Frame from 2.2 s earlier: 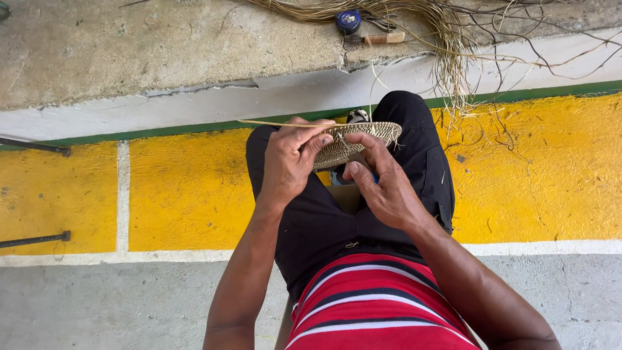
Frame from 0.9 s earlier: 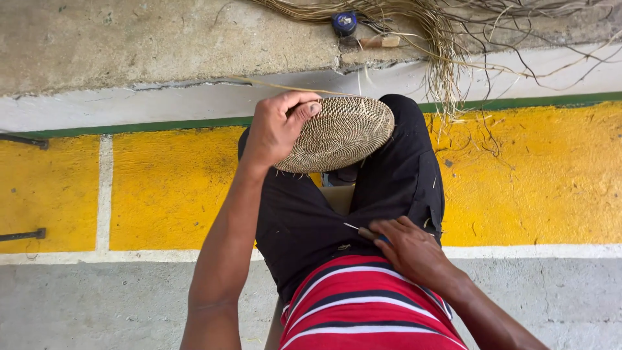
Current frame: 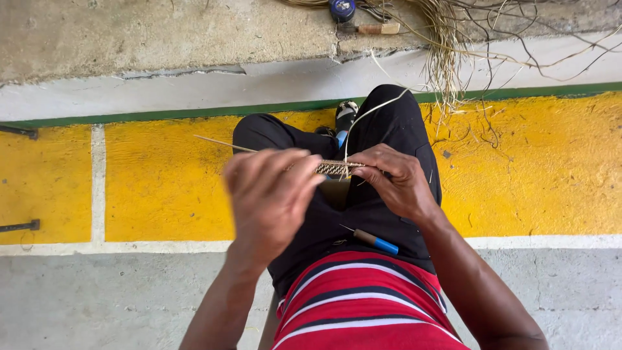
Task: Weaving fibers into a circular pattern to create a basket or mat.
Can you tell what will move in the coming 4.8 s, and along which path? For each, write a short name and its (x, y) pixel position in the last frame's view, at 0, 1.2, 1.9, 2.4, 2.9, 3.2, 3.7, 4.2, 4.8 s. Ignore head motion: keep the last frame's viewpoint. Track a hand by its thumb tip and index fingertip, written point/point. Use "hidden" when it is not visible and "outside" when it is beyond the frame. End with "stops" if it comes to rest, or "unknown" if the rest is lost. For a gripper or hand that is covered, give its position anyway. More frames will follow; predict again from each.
oval woven fiber mat: (326, 168) (316, 142) (318, 142) (319, 141) (319, 138) (318, 140) (317, 150) (321, 155) (318, 156)
long pale weaving fiber strand: (367, 113) hidden (390, 130) (374, 116) (409, 175) (487, 193) (386, 230) (443, 191) (369, 135)
left hand: (311, 170)/(306, 157) (345, 109)/(352, 106) (348, 102)/(345, 116) (347, 101)/(343, 115) (354, 126)/(353, 107) (350, 128)/(354, 108) (337, 140)/(356, 120) (345, 157)/(366, 141) (346, 165)/(367, 154)

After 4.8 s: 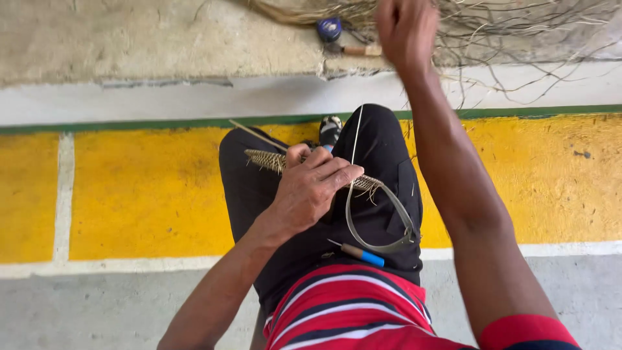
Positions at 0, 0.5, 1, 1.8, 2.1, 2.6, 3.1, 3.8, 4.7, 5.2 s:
oval woven fiber mat: (313, 171) (325, 169) (331, 170) (324, 168) (324, 164) (317, 167) (319, 167) (318, 166) (320, 176) (324, 172)
long pale weaving fiber strand: (356, 156) (406, 211) (415, 104) (442, 190) (453, 225) (410, 139) (411, 155) (426, 188) (439, 164) (446, 154)
left hand: (340, 181)/(359, 170) (349, 157)/(363, 148) (352, 153)/(366, 149) (346, 135)/(345, 130) (349, 129)/(348, 127) (348, 124)/(345, 129) (334, 135)/(338, 132) (339, 140)/(336, 137) (352, 163)/(349, 159) (346, 143)/(351, 142)
right hand: outside/(390, 21) (346, 110)/(349, 125) (373, 112)/(363, 121) unknown

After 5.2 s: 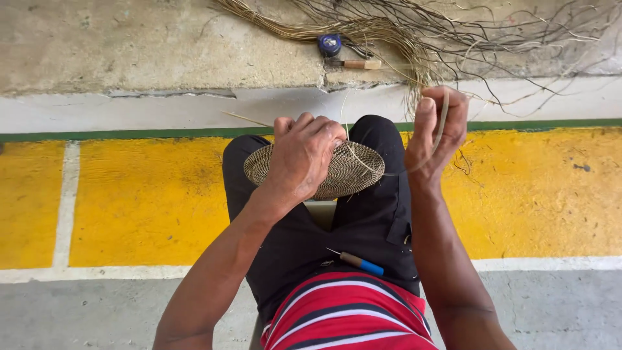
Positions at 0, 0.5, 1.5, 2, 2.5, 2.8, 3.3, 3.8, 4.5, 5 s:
oval woven fiber mat: (314, 169) (310, 169) (310, 164) (312, 162) (307, 158) (311, 160) (309, 159) stops
long pale weaving fiber strand: (432, 151) (409, 219) (392, 176) (360, 75) (344, 101) (402, 201) (367, 128) (397, 193) (413, 146) (412, 147)
left hand: (335, 140)/(340, 140) (334, 148)/(340, 142) (337, 148)/(351, 137) (332, 148)/(349, 140) (329, 125)/(336, 124) (339, 126)/(338, 127) (335, 115)/(331, 129) (320, 131)/(335, 122) (320, 119)/(333, 116) (320, 122)/(334, 117)
right hand: (413, 98)/(410, 97) (356, 126)/(356, 127) (352, 120)/(345, 116) outside unknown

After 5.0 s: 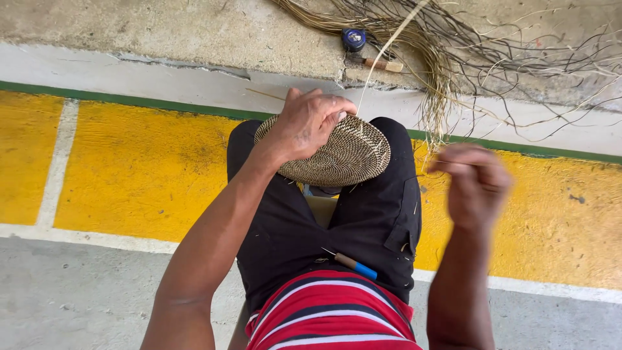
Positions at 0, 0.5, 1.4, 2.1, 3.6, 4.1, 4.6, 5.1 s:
oval woven fiber mat: (323, 150) (317, 153) (317, 154) (319, 189) (320, 181) (318, 184) (323, 183) (320, 166)
long pale weaving fiber strand: (428, 156) (423, 151) (432, 174) (370, 243) (404, 221) (410, 242) (383, 238) (403, 160)
left hand: (339, 118)/(353, 115) (335, 131)/(352, 121) (338, 132)/(355, 118) (332, 198)/(359, 183) (309, 179)/(307, 166) (316, 212)/(302, 196) (327, 190)/(320, 176) (340, 138)/(342, 135)
right hand: (462, 166)/(462, 162) (360, 136)/(370, 134) (349, 136)/(359, 133) (351, 158)/(342, 155) (356, 190)/(353, 181) (364, 223)/(355, 210) (364, 198)/(365, 181) (366, 150)/(366, 134)

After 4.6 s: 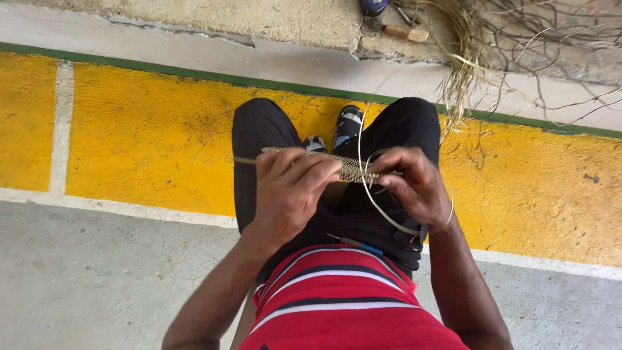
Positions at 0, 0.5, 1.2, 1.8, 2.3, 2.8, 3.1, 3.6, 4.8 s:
oval woven fiber mat: (335, 166) (332, 144) (325, 144) (335, 139) (336, 137) (332, 143) stops
long pale weaving fiber strand: (398, 226) (428, 138) (409, 191) (365, 69) (372, 139) (418, 183) (459, 222) (490, 173) (436, 149)
left hand: (340, 177)/(333, 163) (356, 114)/(359, 111) (350, 130)/(368, 118) (352, 124)/(372, 113) (357, 128)/(378, 116) (355, 120)/(369, 106) (360, 115)/(364, 109) (362, 102)/(358, 107) (353, 114)/(351, 109)
right hand: (380, 181)/(382, 162) (386, 125)/(387, 104) (379, 139)/(381, 127) outside (391, 37)/(379, 50) unknown

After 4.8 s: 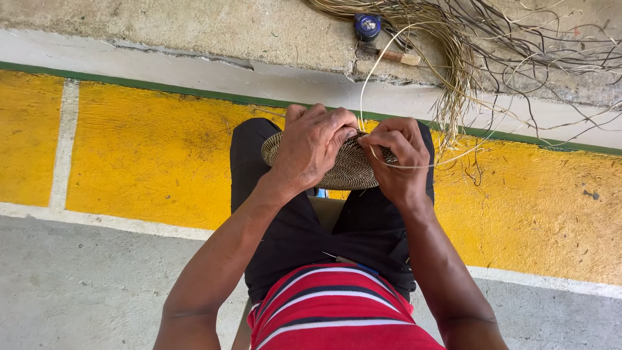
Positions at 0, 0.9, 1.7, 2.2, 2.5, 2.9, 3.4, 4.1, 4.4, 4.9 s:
oval woven fiber mat: (330, 160) (335, 165) (333, 161) (334, 160) (338, 160) (343, 157) (337, 160) (334, 157) stops
long pale weaving fiber strand: (432, 165) (386, 231) (385, 232) (365, 172) (397, 157) (393, 124) (384, 48) (457, 192) (452, 168) (443, 122)
left hand: (354, 133)/(352, 128) (346, 161)/(371, 150) (350, 154)/(366, 143) (348, 149)/(366, 139) (354, 152)/(372, 140) (351, 149)/(372, 140) (352, 134)/(359, 127) (351, 119)/(359, 121) (348, 125)/(348, 124) (339, 129)/(346, 124)
right hand: (361, 144)/(368, 139) (368, 143)/(362, 136) (376, 136)/(361, 128) (371, 53)/(362, 47) (369, 109)/(361, 111) unknown

